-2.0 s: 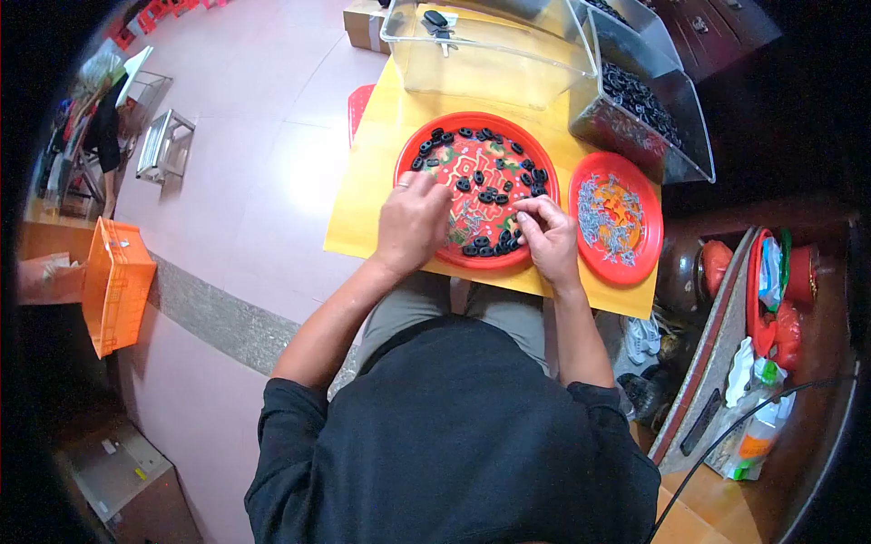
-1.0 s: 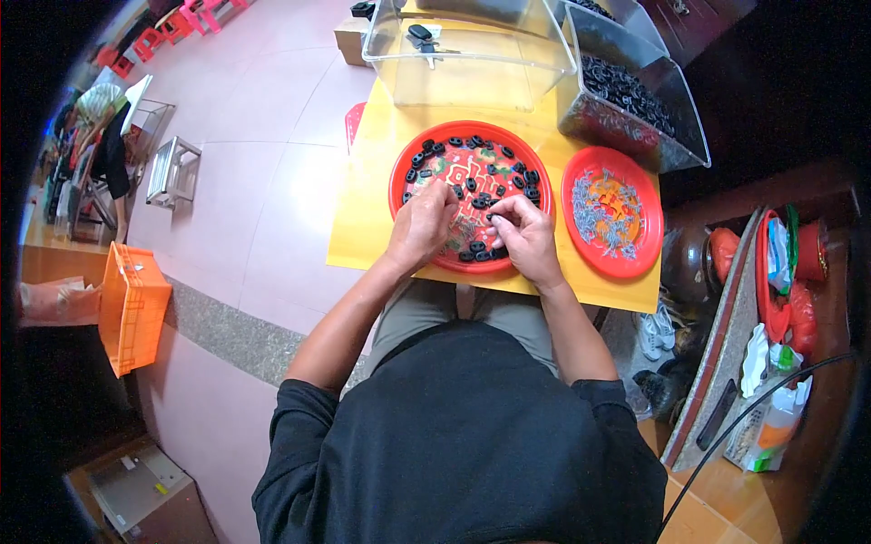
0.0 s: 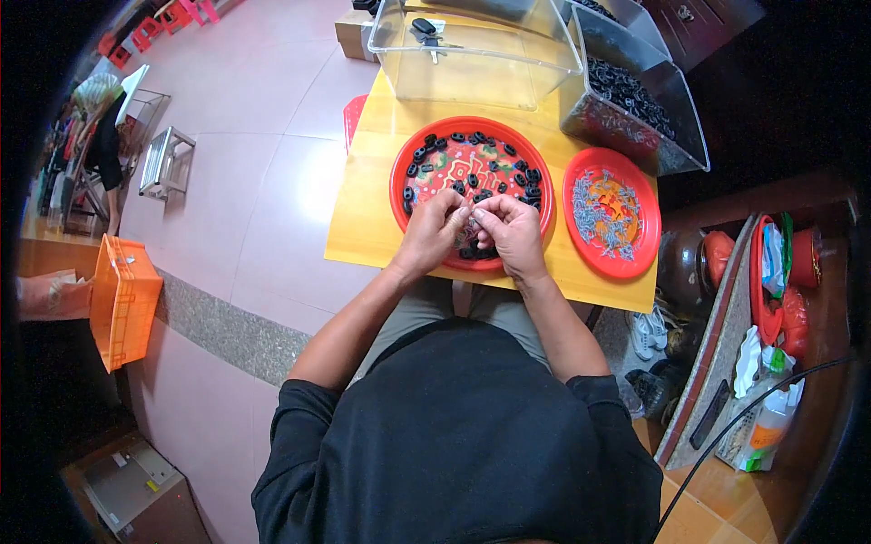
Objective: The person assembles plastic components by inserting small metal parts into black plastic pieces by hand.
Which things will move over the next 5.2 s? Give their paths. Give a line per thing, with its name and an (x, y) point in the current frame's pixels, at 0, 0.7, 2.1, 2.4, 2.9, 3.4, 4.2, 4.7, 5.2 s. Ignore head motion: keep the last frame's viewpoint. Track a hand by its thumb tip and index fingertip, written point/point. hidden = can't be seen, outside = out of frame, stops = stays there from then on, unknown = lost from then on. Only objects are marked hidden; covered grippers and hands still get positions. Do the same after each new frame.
small black plastic insert: hidden hidden (480, 221) (476, 229) (477, 227) (478, 228) (487, 226) (479, 238) (528, 244)
left hand: (465, 208)/(461, 211) (467, 211)/(459, 210) (468, 213)/(469, 221) (470, 213)/(472, 223) (472, 217)/(474, 228) (475, 223)/(473, 233) (476, 223)/(473, 235) (471, 235)/(470, 244) (449, 194)/(449, 186)
right hand: (477, 210)/(476, 212) (474, 215)/(472, 216) (485, 227)/(480, 218) (483, 229)/(480, 205) (481, 231)/(482, 208) (483, 233)/(486, 219) (492, 232)/(492, 227) (485, 236)/(482, 246) (533, 245)/(533, 253)

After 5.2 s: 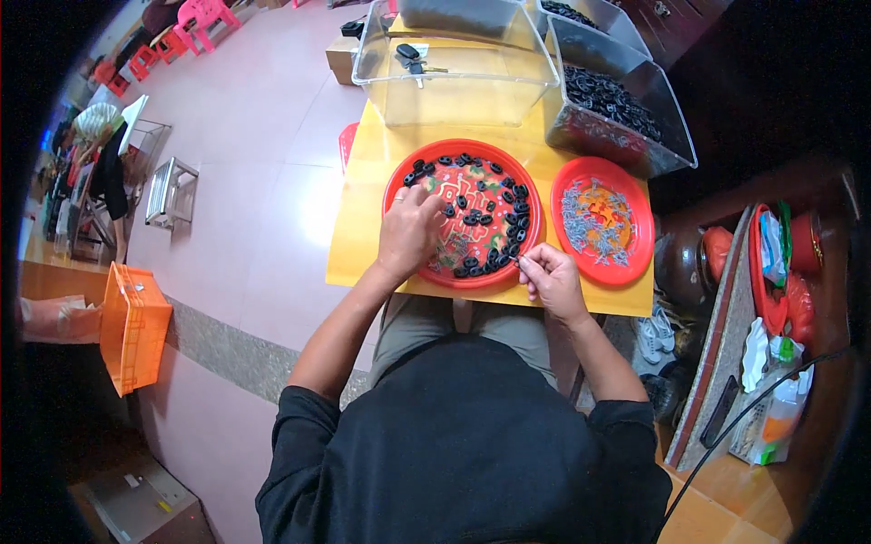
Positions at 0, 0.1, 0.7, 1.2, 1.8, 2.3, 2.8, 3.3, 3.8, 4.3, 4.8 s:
black oval plastic housing: (471, 219) (471, 219) (467, 212) (460, 236) (465, 241) (470, 247) (470, 251) (469, 266) (473, 285) (530, 188) hidden
small black plastic insert: (519, 258) (523, 255) (512, 244) (480, 243) (479, 245) (478, 245) hidden hidden hidden hidden hidden
left hand: (438, 216)/(437, 208) (453, 220)/(452, 212) (462, 210)/(451, 214) (451, 227)/(454, 239) (455, 232)/(459, 244) (467, 247)/(468, 258) (466, 258)/(458, 268) (467, 270)/(460, 280) (466, 288)/(466, 299) (452, 257)/(451, 269) (431, 262)/(426, 272)
right hand: (523, 259)/(524, 267) (528, 256)/(529, 264) (517, 244)/(515, 252) (484, 243)/(485, 252) (483, 245)/(484, 254) (482, 246)/(487, 256) (482, 252)/(486, 260) (479, 267)/(472, 250) (477, 289)/(472, 275) (535, 191)/(527, 180) (498, 180)/(497, 174)

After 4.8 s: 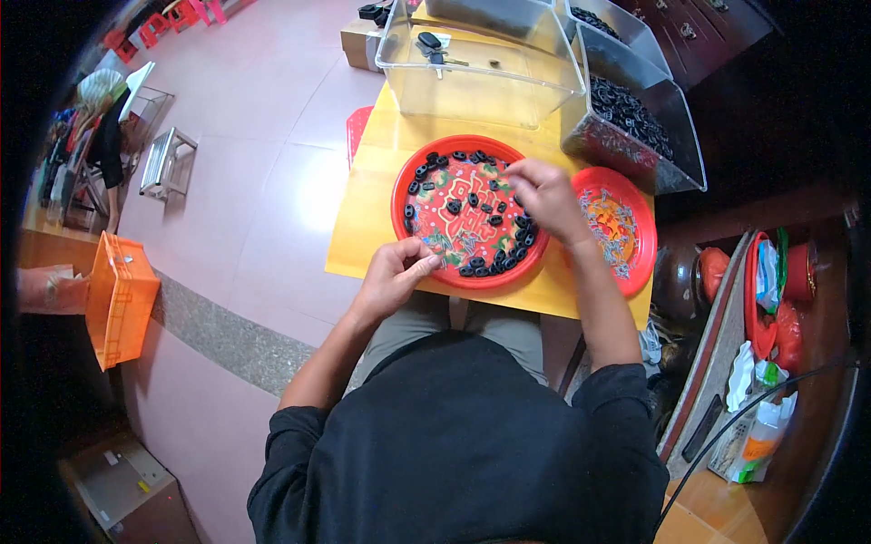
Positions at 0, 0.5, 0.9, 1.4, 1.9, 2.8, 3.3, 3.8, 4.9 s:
small black plastic insert: (486, 208) (481, 207) (534, 207) (533, 215) hidden hidden hidden hidden hidden
left hand: (437, 259)/(431, 269) (459, 258)/(448, 257) (487, 221)/(486, 212) (485, 219)/(485, 209) (470, 187)/(473, 202) (459, 177)/(469, 199) (453, 169)/(466, 191) (411, 157)/(467, 157) (406, 191)/(451, 192)
right hand: (512, 181)/(511, 176) (481, 203)/(488, 195) (533, 209)/(536, 207) (531, 215)/(533, 214) (491, 119)/(492, 111) (458, 58)/(460, 55) (563, 23)/(563, 15) (493, 182)/(489, 172) (457, 236)/(456, 228)

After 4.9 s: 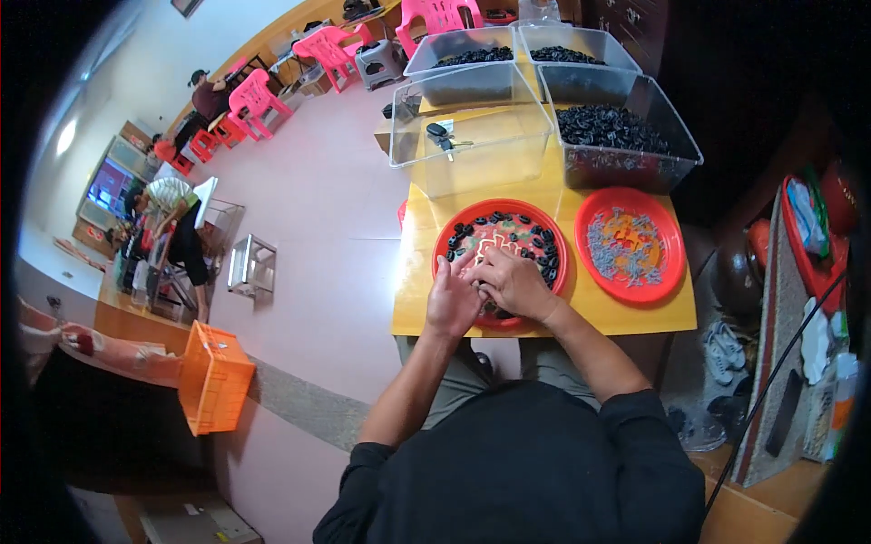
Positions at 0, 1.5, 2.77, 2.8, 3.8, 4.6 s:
left hand: (438, 257)/(476, 251) (497, 257)/(494, 254) (509, 283)/(506, 291) (508, 284)/(505, 291) (509, 292)/(515, 300) (499, 285)/(505, 294)
right hand: (483, 284)/(480, 277) (572, 274)/(572, 264) (516, 289)/(513, 283) (516, 290)/(513, 284) (519, 297)/(515, 294) (505, 289)/(500, 288)

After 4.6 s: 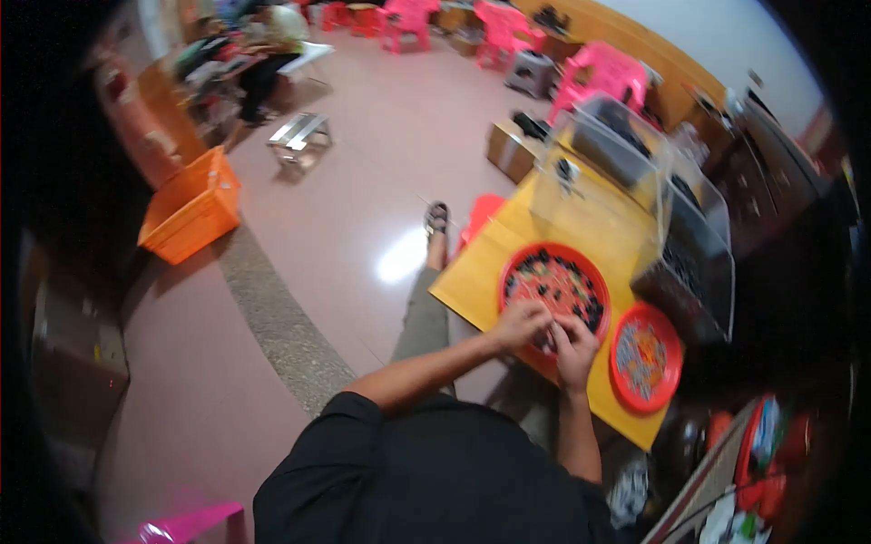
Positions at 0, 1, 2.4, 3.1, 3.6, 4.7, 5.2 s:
black oval plastic housing: hidden (560, 288) (566, 294) (564, 306) (565, 314) (568, 324) (564, 316)
small black plastic insert: hidden (556, 312) (591, 325) (577, 315) (574, 317) (571, 321) hidden
left hand: (551, 316)/(547, 327) (551, 308)/(549, 315) (562, 290)/(556, 296) (558, 299)/(562, 306) (561, 308)/(561, 315) (560, 316)/(563, 323) (557, 310)/(557, 318)
right hand: (555, 323)/(552, 320) (558, 316)/(558, 320) (593, 325)/(593, 328) (580, 317)/(580, 320) (577, 319)/(576, 322) (575, 318)/(578, 325) (569, 315)/(569, 317)

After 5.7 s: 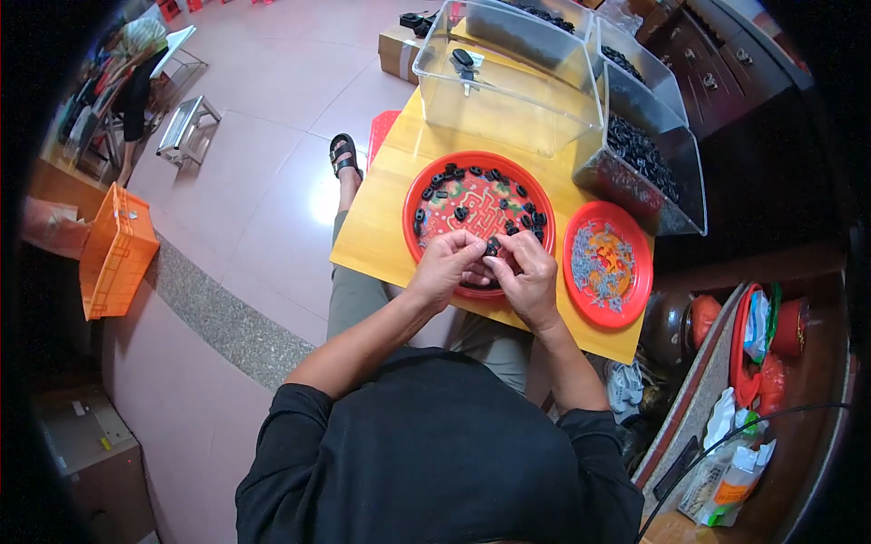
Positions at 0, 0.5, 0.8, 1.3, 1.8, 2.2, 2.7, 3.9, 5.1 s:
black oval plastic housing: (493, 246) (495, 252) (496, 254) (505, 254) (677, 177) hidden hidden hidden hidden
small black plastic insert: hidden hidden hidden hidden (510, 225) (510, 225) (502, 222) (513, 231) (497, 238)
left hand: (481, 241)/(483, 249) (486, 246)/(486, 254) (488, 248)/(489, 255) (495, 244)/(496, 253) (441, 256)/(448, 258) (430, 278)/(436, 281) (445, 285)/(447, 291) (490, 235)/(488, 231) (490, 241)/(494, 245)
right hand: (490, 261)/(499, 240) (498, 263)/(504, 245) (498, 265)/(503, 248) (501, 267)/(509, 248) (676, 181)/(685, 171) (522, 213)/(523, 206) (506, 220)/(507, 220) (521, 230)/(519, 229) (506, 239)/(507, 242)

